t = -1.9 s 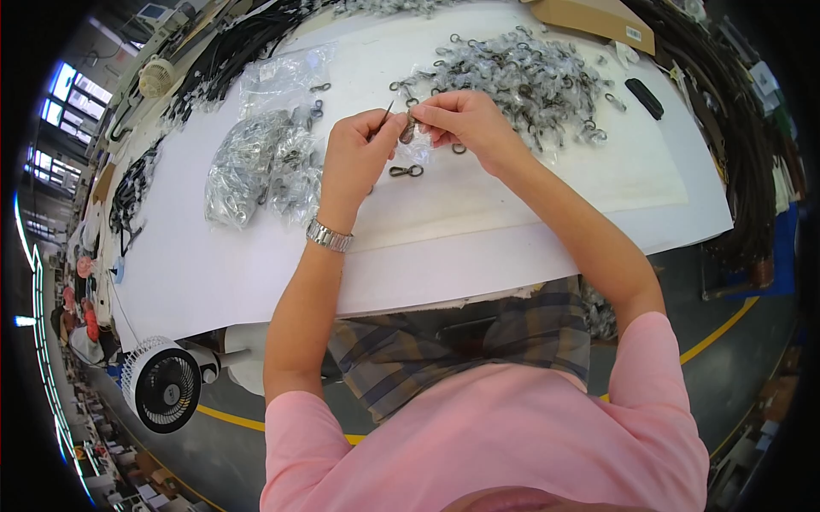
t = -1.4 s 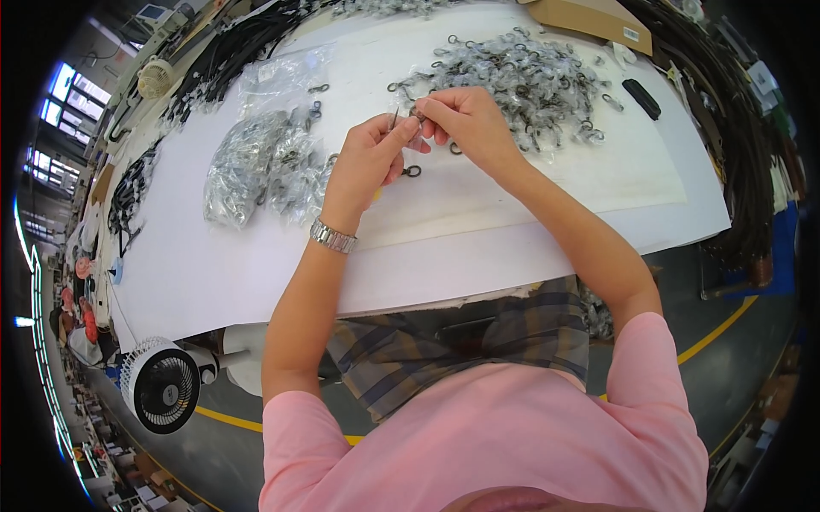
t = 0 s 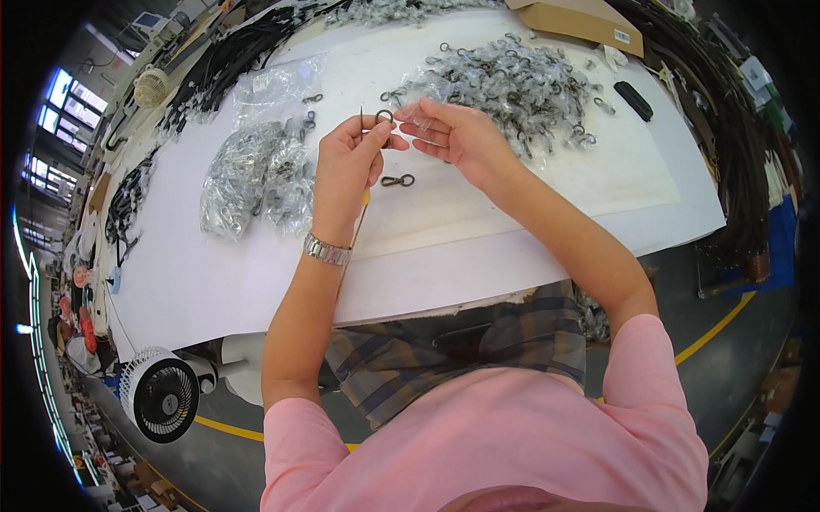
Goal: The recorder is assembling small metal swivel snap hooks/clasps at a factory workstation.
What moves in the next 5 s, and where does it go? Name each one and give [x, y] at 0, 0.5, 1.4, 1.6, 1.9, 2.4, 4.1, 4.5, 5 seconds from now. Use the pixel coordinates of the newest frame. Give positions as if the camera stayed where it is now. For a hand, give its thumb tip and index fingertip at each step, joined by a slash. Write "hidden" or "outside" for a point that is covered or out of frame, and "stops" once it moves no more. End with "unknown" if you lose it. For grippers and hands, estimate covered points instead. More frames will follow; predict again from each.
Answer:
yellow-handled awl: [363, 137] [356, 134] [375, 145] [346, 131] [366, 136] [363, 132] [372, 153] [320, 124] [306, 122]
metal swivel snap hook: [383, 120] [398, 127] [412, 121] [413, 123] [406, 152] [402, 143] hidden hidden hidden
small clear plastic sleeve: [413, 113] [414, 115] [417, 134] [408, 120] [402, 146] [384, 122] hidden hidden hidden
left hand: [391, 123]/[398, 129] [387, 124]/[392, 123] [407, 129]/[405, 148] [378, 117]/[389, 131] [393, 131]/[396, 137] [394, 123]/[394, 126] [382, 126]/[400, 125] [323, 111]/[336, 104] [308, 109]/[322, 103]
right hand: [428, 98]/[410, 110] [429, 96]/[409, 107] [416, 116]/[395, 128] [417, 105]/[403, 121] [402, 138]/[396, 157] [409, 131]/[397, 148] [448, 100]/[442, 89] [374, 182]/[367, 169] [372, 167]/[378, 163]

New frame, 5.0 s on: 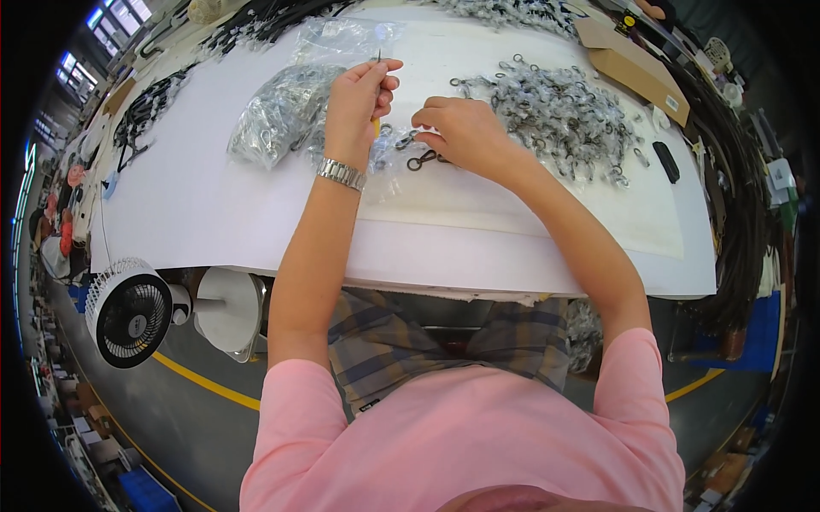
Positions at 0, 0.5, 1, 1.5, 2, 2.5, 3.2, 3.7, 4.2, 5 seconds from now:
yellow-handled awl: [378, 77] [413, 103] [431, 100] [437, 109] [449, 116] [450, 119] [442, 115] [439, 113] [433, 104] [416, 102]
metal swivel snap hook: [407, 140] [456, 116] [463, 118] [471, 114] [477, 112] [476, 115] [473, 112] [468, 108] [457, 102] [457, 100]
small clear plastic sleeve: [402, 141] [448, 109] [446, 107] [474, 106] [482, 103] [483, 106] [474, 104] stops
left hand: [386, 65]/[400, 65] [441, 90]/[439, 93] [457, 108]/[447, 115] [465, 107]/[463, 116] [475, 117]/[481, 127] [477, 118]/[484, 131] [472, 118]/[474, 124] [471, 117]/[471, 112] [461, 102]/[461, 107] [450, 94]/[450, 102]
right hand: [425, 141]/[431, 139] [458, 109]/[459, 119] [477, 106]/[477, 117] [489, 95]/[485, 106] [491, 93]/[494, 104] [490, 95]/[486, 102] [491, 94]/[468, 99] [493, 93]/[473, 103] [502, 93]/[480, 96] [498, 97]/[480, 103]

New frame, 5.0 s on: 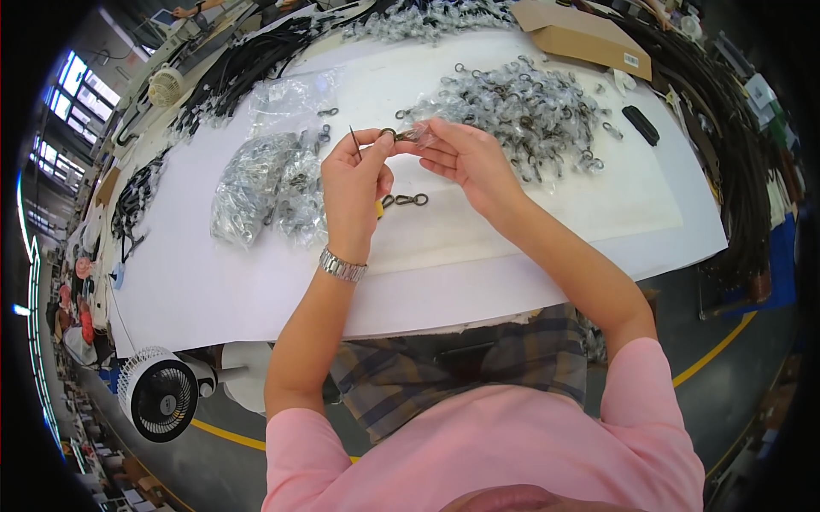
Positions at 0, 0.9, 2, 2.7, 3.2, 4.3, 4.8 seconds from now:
yellow-handled awl: [357, 151] [361, 145] [379, 151] [383, 166] [389, 156] hidden hidden
metal swivel snap hook: [398, 136] [414, 143] [420, 160] [420, 144] [414, 143] [388, 139] hidden
small clear plastic sleeve: [420, 132] [409, 113] [395, 138] [412, 141] [413, 149] [389, 136] hidden
left hand: [387, 133]/[391, 140] [382, 125]/[394, 138] [407, 148]/[417, 146] [416, 156]/[435, 144] [411, 146]/[429, 145] [385, 148]/[394, 130] [315, 153]/[326, 145]
right hand: [439, 119]/[425, 129] [421, 126]/[410, 118] [422, 148]/[411, 166] [426, 144]/[426, 154] [426, 145]/[428, 152] [400, 146]/[406, 153] [476, 98]/[476, 85]

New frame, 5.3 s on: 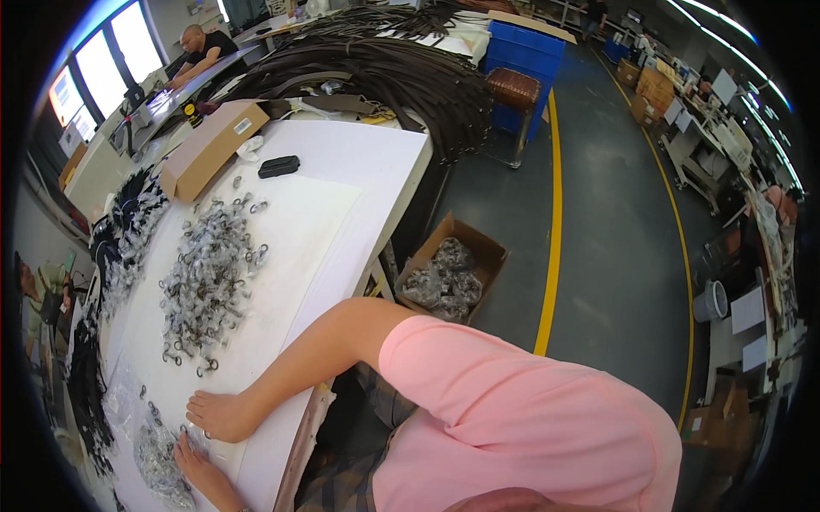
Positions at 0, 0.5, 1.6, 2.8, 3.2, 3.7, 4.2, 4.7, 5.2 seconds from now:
yellow-handled awl: hidden hidden [149, 445] hidden hidden hidden hidden [166, 387] [179, 399]
metal swivel snap hook: hidden hidden hidden hidden hidden hidden [148, 394] [190, 376] [205, 392]
small clear plastic sleeve: hidden hidden hidden hidden hidden hidden hidden [192, 370] [217, 380]
heap of individually bagged snap hooks: [190, 448] [186, 458] [189, 438] [184, 430] [188, 431] [189, 435] [179, 431] stops
left hand: [194, 452]/[181, 435] [169, 469]/[161, 457] [149, 437]/[151, 424] [153, 387]/[148, 388] [150, 383]/[147, 382] [147, 381]/[143, 377] [143, 403]/[142, 407] [181, 378]/[183, 380] [193, 389]/[195, 390]
right hand: [215, 439]/[191, 415] [202, 445]/[189, 433] [209, 413]/[193, 420] [210, 432]/[200, 430] [211, 435]/[199, 430] [211, 439]/[198, 434] [168, 404]/[147, 383] [187, 371]/[190, 370] [208, 387]/[213, 382]

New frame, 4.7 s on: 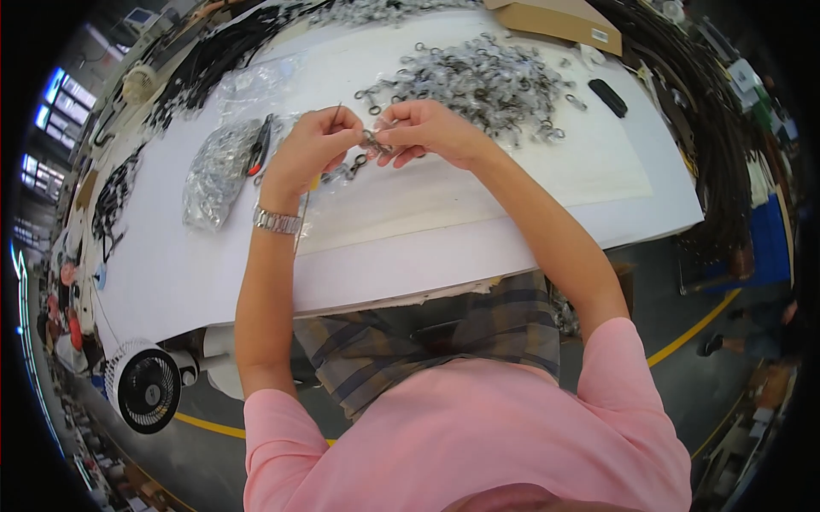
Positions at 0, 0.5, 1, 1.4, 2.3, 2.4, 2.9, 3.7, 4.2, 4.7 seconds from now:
yellow-handled awl: [334, 124] [332, 145] [346, 137] [362, 141] [369, 122] [369, 127] [358, 184] [342, 145] [341, 142] [323, 140]
metal swivel snap hook: [374, 141] [368, 166] [384, 147] [390, 149] [412, 119] [413, 123] [392, 133] [381, 131] [363, 120] [367, 121]
small clear plastic sleeve: [382, 138] [397, 170] [401, 160] [393, 163] [424, 127] [427, 129] [385, 120] [381, 124] [392, 111] [386, 111]
left hand: [362, 133]/[360, 136] [360, 153]/[358, 154] [380, 131]/[373, 142] [378, 135]/[373, 139] [392, 121]/[395, 127] [394, 121]/[400, 128] [382, 137]/[391, 147] [376, 137]/[381, 132] [366, 123]/[371, 120] [356, 119]/[357, 119]
right hand: [380, 134]/[378, 137] [381, 166]/[388, 168] [379, 143]/[380, 151] [385, 148]/[385, 158] [418, 90]/[399, 100] [420, 91]/[403, 100] [394, 88]/[372, 93] [396, 112]/[386, 117] [411, 93]/[396, 108] [401, 98]/[389, 110]

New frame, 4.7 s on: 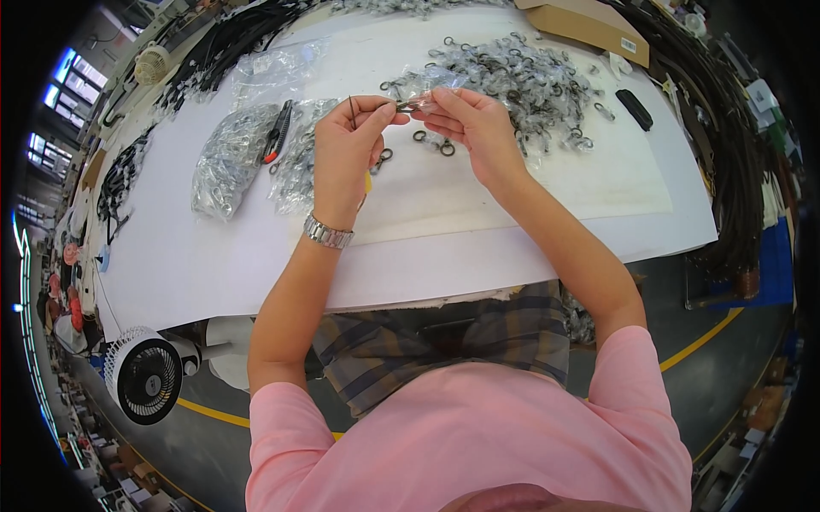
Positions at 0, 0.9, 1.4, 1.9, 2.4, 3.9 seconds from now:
yellow-handled awl: [355, 123] [371, 134] [383, 110] [388, 113] [393, 115] hidden
metal swivel snap hook: [404, 108] [417, 111] [442, 110] [447, 118] [422, 130] [420, 124]
small clear plastic sleeve: [424, 99] [421, 107] [439, 103] [441, 116] [408, 111] [420, 120]
left hand: [393, 104]/[392, 104] [406, 113]/[402, 117] [417, 106]/[416, 120] [425, 116]/[420, 119] [424, 121]/[420, 122] [408, 126]/[420, 112]
right hand: [441, 87]/[427, 98] [436, 97]/[421, 98] [450, 96]/[441, 87] [454, 106]/[444, 103] [430, 131]/[430, 129] [427, 124]/[426, 143]

